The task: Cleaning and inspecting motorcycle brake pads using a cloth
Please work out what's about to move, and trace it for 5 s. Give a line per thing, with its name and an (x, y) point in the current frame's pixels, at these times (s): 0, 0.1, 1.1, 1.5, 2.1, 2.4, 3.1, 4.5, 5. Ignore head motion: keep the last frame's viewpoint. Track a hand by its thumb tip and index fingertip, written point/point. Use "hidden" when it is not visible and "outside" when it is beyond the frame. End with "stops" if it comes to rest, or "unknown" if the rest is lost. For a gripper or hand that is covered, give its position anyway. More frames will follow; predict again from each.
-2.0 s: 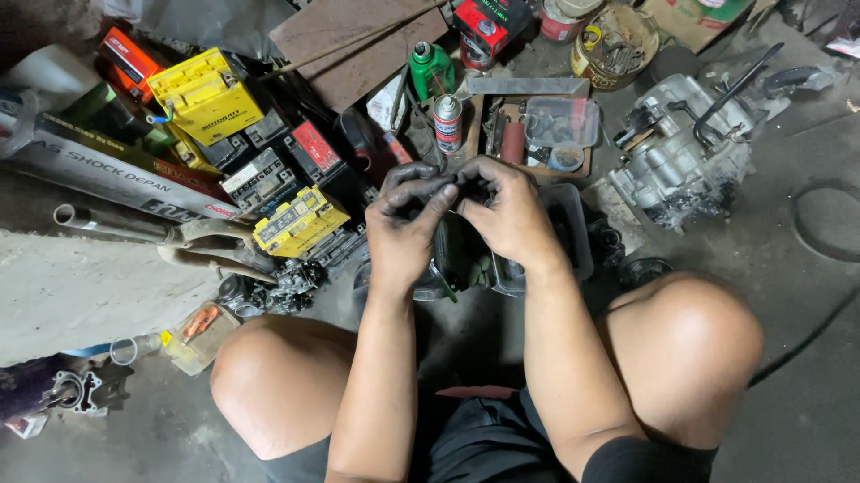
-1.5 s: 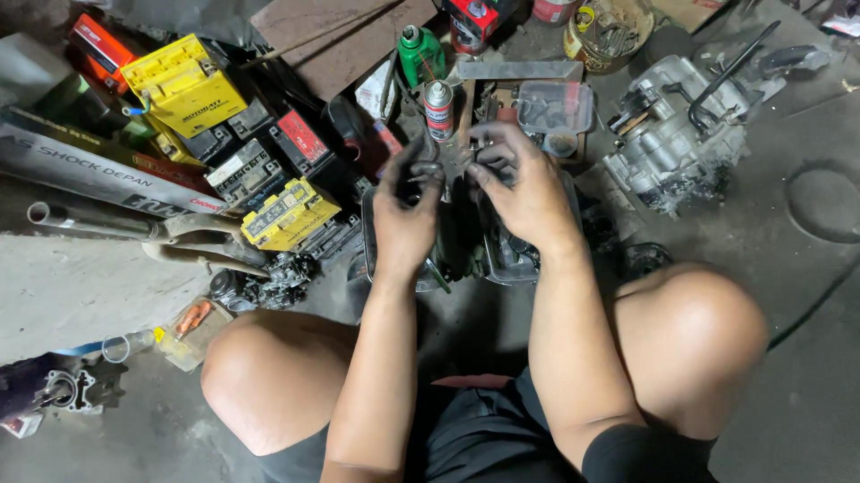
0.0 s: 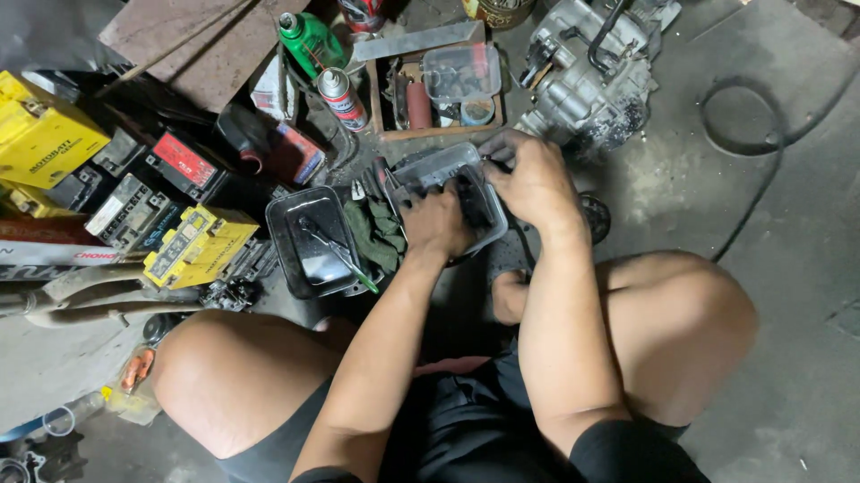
black brake caliper: (466, 199) (467, 200) (423, 194) (388, 193) (375, 206) (368, 211) (370, 210) (370, 195) (376, 196)
small metal pin: hidden hidden (468, 152) (449, 157) (413, 159) (390, 169) (386, 171) (421, 171) hidden
left hand: (464, 227)/(453, 187) (473, 231)/(451, 193) (387, 160)/(437, 158) (333, 162)/(410, 148) (307, 199)/(369, 174) (336, 218)/(349, 195) (343, 220)/(359, 186) (361, 188)/(344, 168) (384, 194)/(358, 175)
right hand: (480, 165)/(481, 151) (486, 164)/(487, 149) (475, 131)/(461, 117) (460, 132)/(446, 118) (413, 158)/(405, 136) (395, 172)/(387, 159) (390, 176)/(381, 165) (418, 162)/(416, 169) (450, 201)/(454, 196)

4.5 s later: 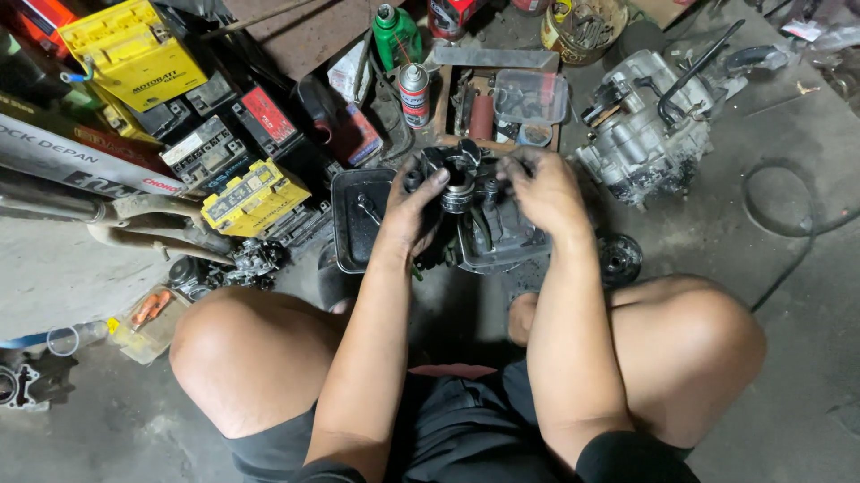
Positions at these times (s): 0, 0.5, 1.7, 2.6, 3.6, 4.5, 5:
black brake caliper: (457, 178) (456, 183) (454, 184) (463, 186) (465, 187) (466, 195) (494, 207)
left hand: (458, 169)/(432, 150) (467, 181)/(442, 160) (460, 184)/(441, 163) (464, 182)/(448, 165) (468, 180)/(451, 167) (477, 193)/(454, 171) (495, 204)/(476, 177)
right hand: (503, 159)/(497, 166) (509, 206)/(512, 203) (499, 214)/(510, 206) (509, 210)/(509, 208) (491, 222)/(507, 209) (520, 214)/(522, 212) (533, 194)/(552, 181)

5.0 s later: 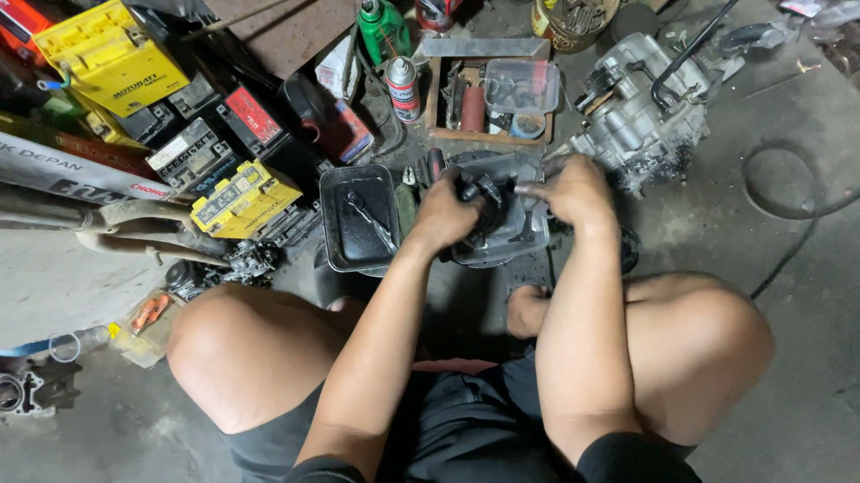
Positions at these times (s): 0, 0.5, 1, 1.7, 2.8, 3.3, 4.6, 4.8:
black brake caliper: (481, 204) (504, 213) (491, 219) (476, 222) stops
dark grey brake pad: hidden (527, 151) (504, 166) (416, 180) (382, 192) (395, 194) (366, 168) (362, 174)
dark block wire brush: hidden hidden hidden hidden hidden hidden (412, 120) (397, 137)
left hand: (484, 201)/(464, 174) (499, 214)/(498, 203) (469, 206)/(466, 194) (398, 135)/(427, 132) (380, 149)/(385, 160) (399, 152)/(389, 168) (335, 136)/(373, 145) (332, 138)/(369, 145)
right hand: (522, 189)/(541, 176) (515, 177)/(536, 162) (490, 170)/(506, 157) (448, 162)/(443, 141) (408, 166)/(418, 152) (413, 144)/(427, 135) (418, 143)/(405, 98) (388, 158)/(376, 105)

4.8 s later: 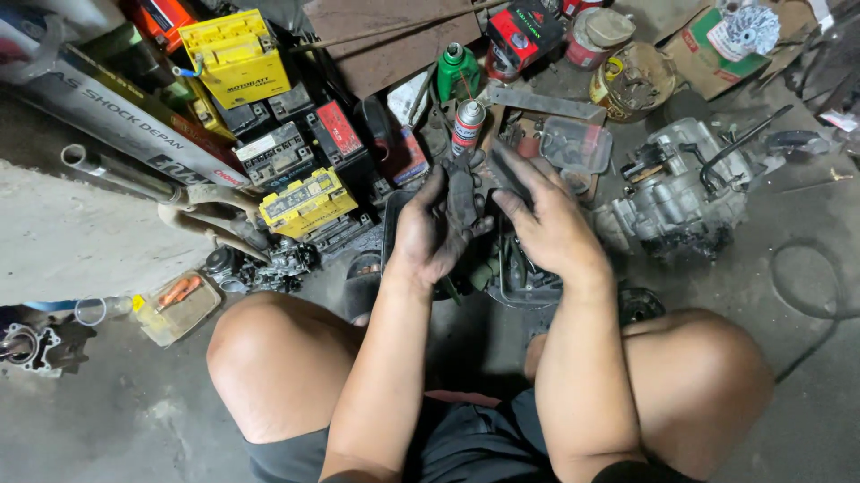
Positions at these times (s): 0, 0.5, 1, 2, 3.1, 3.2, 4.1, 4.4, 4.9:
dark grey brake pad: (461, 200) (454, 187) (450, 190) (454, 191) (447, 198) (439, 198) (473, 211) (464, 193) (482, 211)
dark block wire brush: (508, 174) (477, 216) (485, 241) (478, 229) (482, 249) (509, 226) (513, 218) (558, 199) (545, 199)
left hand: (442, 164)/(474, 176) (433, 164)/(461, 170) (428, 162)/(463, 164) (427, 162)/(470, 167) (412, 168)/(451, 139) (402, 166)/(445, 135) (437, 175)/(448, 136) (428, 173)/(456, 150) (452, 166)/(506, 163)
right hand: (496, 191)/(495, 144) (478, 235)/(467, 201) (482, 258)/(475, 226) (477, 244)/(472, 215) (482, 264)/(472, 232) (496, 247)/(497, 205) (461, 230)/(471, 197) (509, 213)/(516, 200) (495, 206)/(505, 190)

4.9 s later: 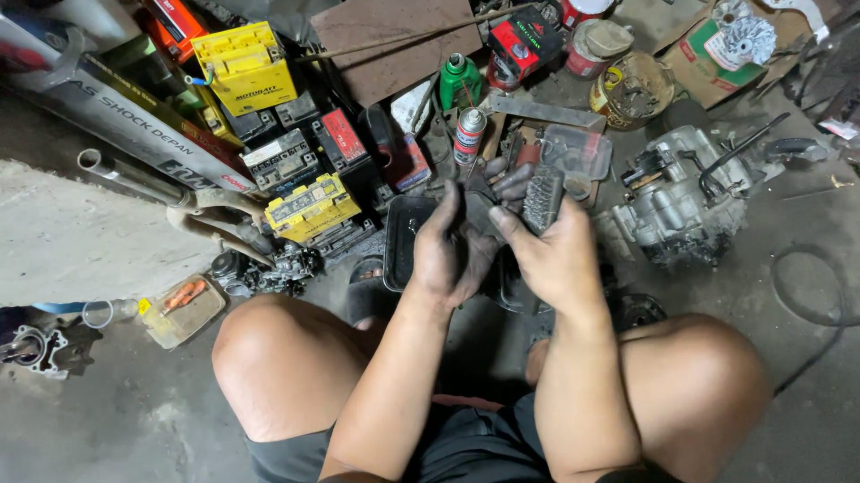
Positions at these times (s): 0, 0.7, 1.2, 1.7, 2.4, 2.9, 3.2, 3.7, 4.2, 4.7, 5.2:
dark grey brake pad: (480, 212) (468, 205) (410, 193) (402, 192) (434, 202) hidden hidden hidden (449, 205) (439, 201) (453, 223)
dark block wire brush: (542, 201) (509, 199) (514, 202) (478, 232) (576, 194) (494, 226) (499, 233) (497, 230) (535, 215) (536, 220) (536, 223)
green cloth: hidden hidden (484, 258) (481, 270) (525, 208) (465, 186) (473, 194) (476, 186) (505, 194) (503, 220) (507, 203)
left hand: (451, 168)/(503, 166) (429, 176)/(476, 165) (362, 167)/(397, 156) (351, 164)/(394, 153) (398, 169)/(430, 160) (432, 173)/(464, 171) (416, 176)/(446, 159) (437, 180)/(431, 164) (395, 181)/(429, 162) (383, 177)/(419, 148) (408, 173)/(461, 153)
right hand: (493, 207)/(503, 193) (503, 213)/(521, 167) (489, 216)/(511, 204) (474, 249)/(488, 241) (555, 181)/(554, 172) (478, 232)/(471, 204) (488, 240)/(480, 213) (470, 228)/(473, 205) (510, 203)/(522, 196) (513, 223)/(524, 202) (513, 225)/(521, 209)

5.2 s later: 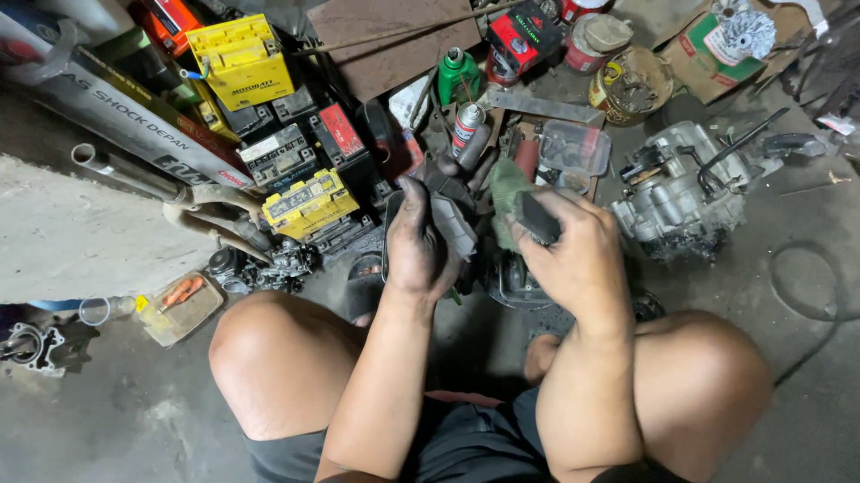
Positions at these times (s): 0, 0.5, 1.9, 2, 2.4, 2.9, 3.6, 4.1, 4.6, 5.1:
dark grey brake pad: (453, 219) (420, 198) (434, 200) (436, 198) (446, 202) (448, 203) (437, 201) (436, 177) (435, 120) (432, 161)
dark block wire brush: (536, 219) (502, 210) (536, 185) (544, 169) (483, 222) (486, 246) (485, 226) (502, 206) (468, 131) (462, 178)
green cloth: (507, 199) (492, 258) (488, 264) (488, 264) hidden hidden hidden hidden hidden hidden
left hand: (406, 168)/(460, 147) (358, 155)/(411, 145) (381, 157)/(431, 144) (388, 160)/(435, 150) (414, 169)/(449, 158) (404, 165)/(442, 155) (389, 181)/(419, 163) (377, 157)/(399, 137) (419, 93)/(417, 79) (402, 141)/(424, 130)
right hand: (512, 221)/(521, 205) (487, 219)/(499, 215) (512, 185)/(530, 179) (558, 186)/(554, 153) (468, 236)/(483, 211) (479, 261)/(486, 234) (474, 237)/(490, 213) (486, 216)/(502, 193) (464, 141)/(467, 109) (455, 185)/(462, 155)

